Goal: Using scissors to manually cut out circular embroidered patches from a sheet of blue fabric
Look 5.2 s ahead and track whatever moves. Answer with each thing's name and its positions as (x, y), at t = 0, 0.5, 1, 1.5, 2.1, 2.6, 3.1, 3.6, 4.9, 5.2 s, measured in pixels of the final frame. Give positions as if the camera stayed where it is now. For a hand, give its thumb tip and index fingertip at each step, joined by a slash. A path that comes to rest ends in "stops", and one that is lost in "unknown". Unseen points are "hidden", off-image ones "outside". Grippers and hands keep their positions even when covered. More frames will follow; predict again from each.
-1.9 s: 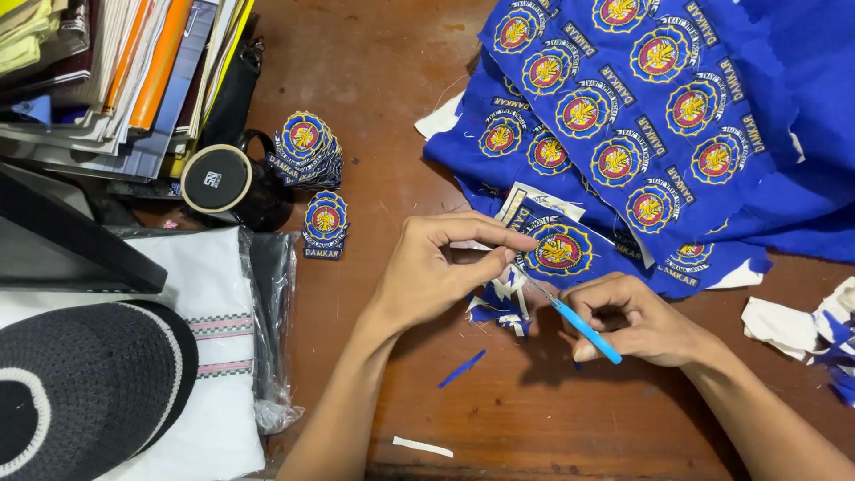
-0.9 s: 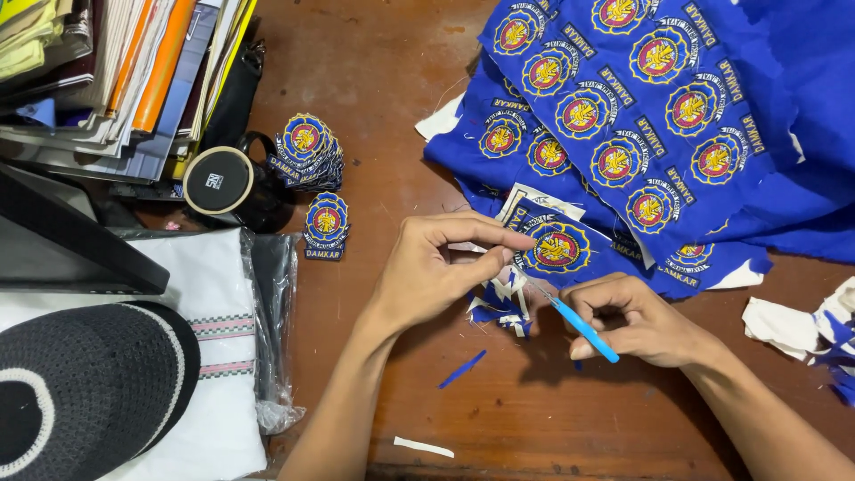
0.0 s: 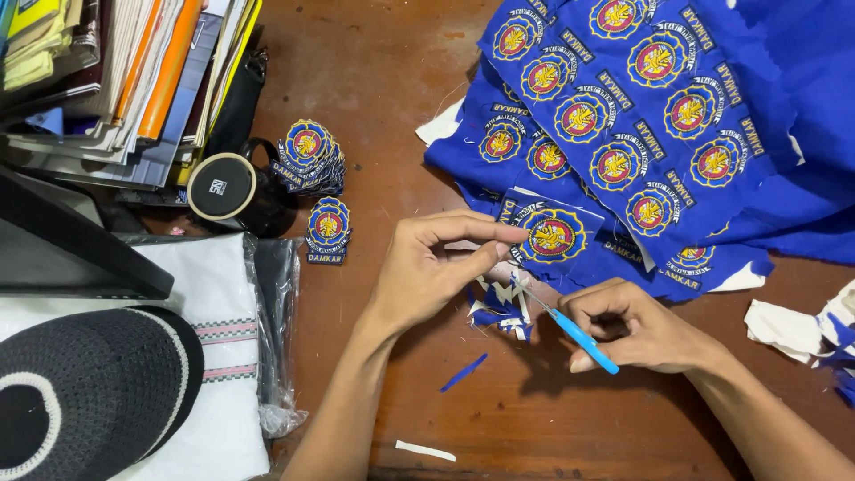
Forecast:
blue-handled scissors: (562, 321) (571, 307) (575, 275) (569, 275) (570, 297) stops
blue embroidered DAMKAR patch: (545, 235) (506, 211) (504, 243) (503, 249) (513, 255) (520, 258) (521, 257) (519, 255) (517, 258) (520, 262)
left hand: (501, 247)/(515, 227) (515, 250)/(498, 165) (534, 256)/(515, 210) (542, 248)/(525, 238) (539, 246)/(525, 244) (550, 251)/(536, 246) (546, 250)/(531, 248) (538, 244)/(525, 245) (536, 253)/(523, 252) (552, 257)/(540, 253)
right hand: (563, 370)/(598, 354) (570, 354)/(619, 336) (553, 309)/(569, 306) (559, 307)/(577, 296) (562, 339)/(561, 320) (554, 340)/(563, 328) (551, 329)/(567, 327) (559, 332)/(573, 328) (563, 333)/(581, 330) (565, 336)/(579, 332)

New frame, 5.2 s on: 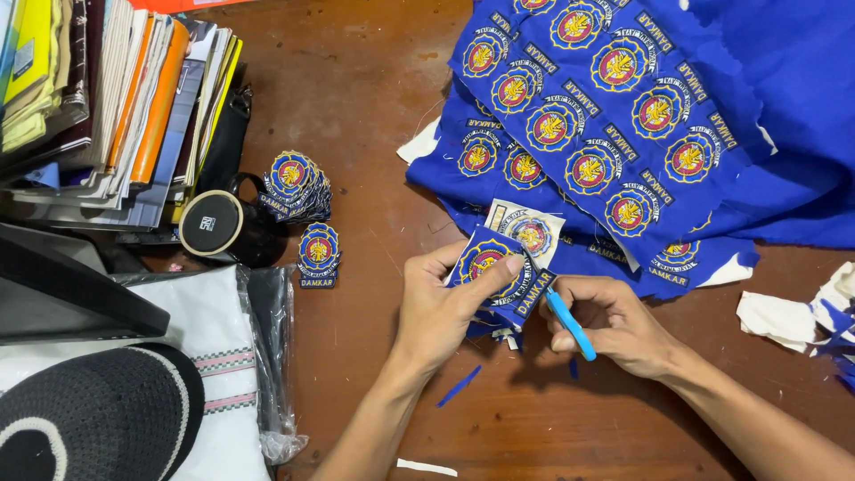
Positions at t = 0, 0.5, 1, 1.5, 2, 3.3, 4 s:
blue-handled scissors: (557, 305) (553, 301) (557, 304) (555, 296) (566, 276) (548, 305) (551, 310)
blue embroidered DAMKAR patch: (497, 274) (494, 272) (493, 271) (492, 271) (478, 262) (488, 266) (491, 267)
left hand: (526, 267)/(516, 264) (517, 265)/(508, 261) (519, 266)/(510, 263) (520, 264)/(511, 261) (507, 256)/(497, 252) (519, 262)/(500, 249) (523, 264)/(504, 250)
right hand: (548, 343)/(564, 338) (540, 339)/(562, 341) (546, 345)/(566, 341) (540, 334)/(568, 338) (547, 314)/(567, 322) (539, 349)/(549, 336) (536, 344)/(549, 333)

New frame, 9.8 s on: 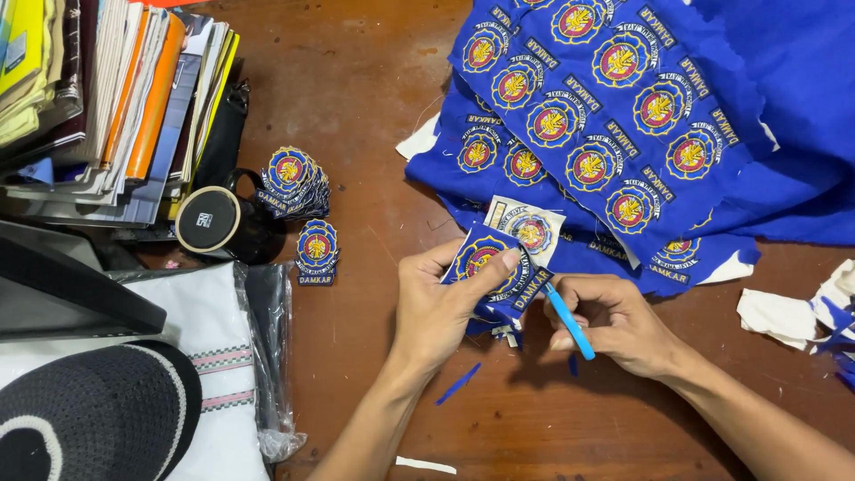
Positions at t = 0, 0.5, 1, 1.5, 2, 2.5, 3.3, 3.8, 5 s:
blue-handled scissors: (556, 301) (559, 305) (559, 303) (558, 298) (561, 294) (562, 276) (550, 296) (554, 303) (555, 303)
blue embroidered DAMKAR patch: (493, 269) (496, 269) (495, 268) (492, 269) (488, 269) (468, 231) (476, 223) (481, 228) (500, 229)
left hand: (511, 259)/(503, 256) (513, 262)/(505, 259) (513, 263)/(505, 258) (510, 257)/(502, 254) (511, 258)/(500, 251) (496, 251)/(481, 224) (478, 244)/(462, 208) (479, 242)/(464, 200) (488, 263)/(492, 237)
right hand: (547, 344)/(571, 337) (549, 346)/(568, 340) (547, 344)/(572, 339) (542, 338)/(575, 340) (552, 331)/(572, 335) (546, 310)/(572, 294) (550, 340)/(561, 323) (551, 350)/(568, 336) (557, 344)/(561, 333)

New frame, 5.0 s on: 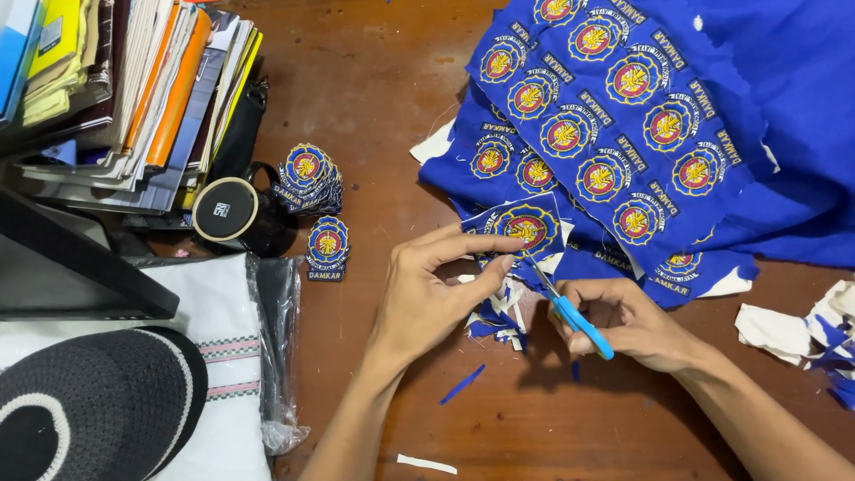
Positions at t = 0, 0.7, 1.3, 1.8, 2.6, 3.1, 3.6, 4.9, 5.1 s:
blue-handled scissors: (564, 307) (563, 307) (564, 307) (570, 305) (578, 302) (573, 309) (571, 311) (581, 315) (580, 315)
blue embroidered DAMKAR patch: (518, 231) (510, 221) (511, 221) (533, 234) (529, 251) (524, 264) (528, 269) (529, 281) (530, 280)
left hand: (504, 263)/(511, 238) (513, 253)/(510, 228) (515, 257)/(506, 234) (536, 274)/(523, 244) (538, 275)/(474, 252) (544, 257)/(530, 251) (545, 267)/(535, 259) (544, 279)/(530, 263) (547, 280)/(529, 265)
right hand: (565, 346)/(568, 337) (561, 347)/(564, 333) (565, 348)/(569, 339) (570, 345)/(570, 334) (573, 337)/(569, 329) (580, 355)/(573, 336) (576, 353)/(572, 335) (587, 362)/(577, 346) (577, 360)/(573, 343)

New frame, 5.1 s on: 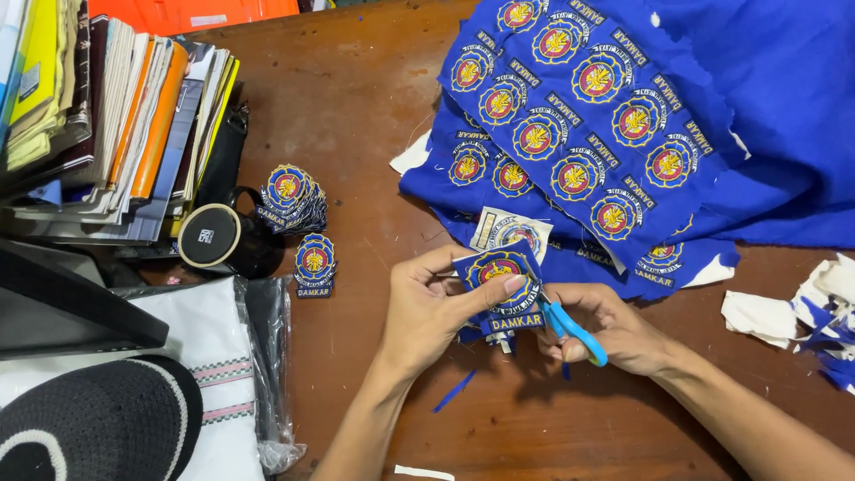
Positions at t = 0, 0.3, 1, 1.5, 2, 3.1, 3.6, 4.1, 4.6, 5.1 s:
right hand: (554, 361)/(552, 343) (559, 351)/(546, 343) (554, 364)/(552, 345) (545, 355)/(550, 337) (550, 352)/(546, 341) (531, 348)/(542, 336) (529, 348)/(544, 332) (526, 350)/(543, 332) (527, 350)/(544, 336) (532, 356)/(553, 339)

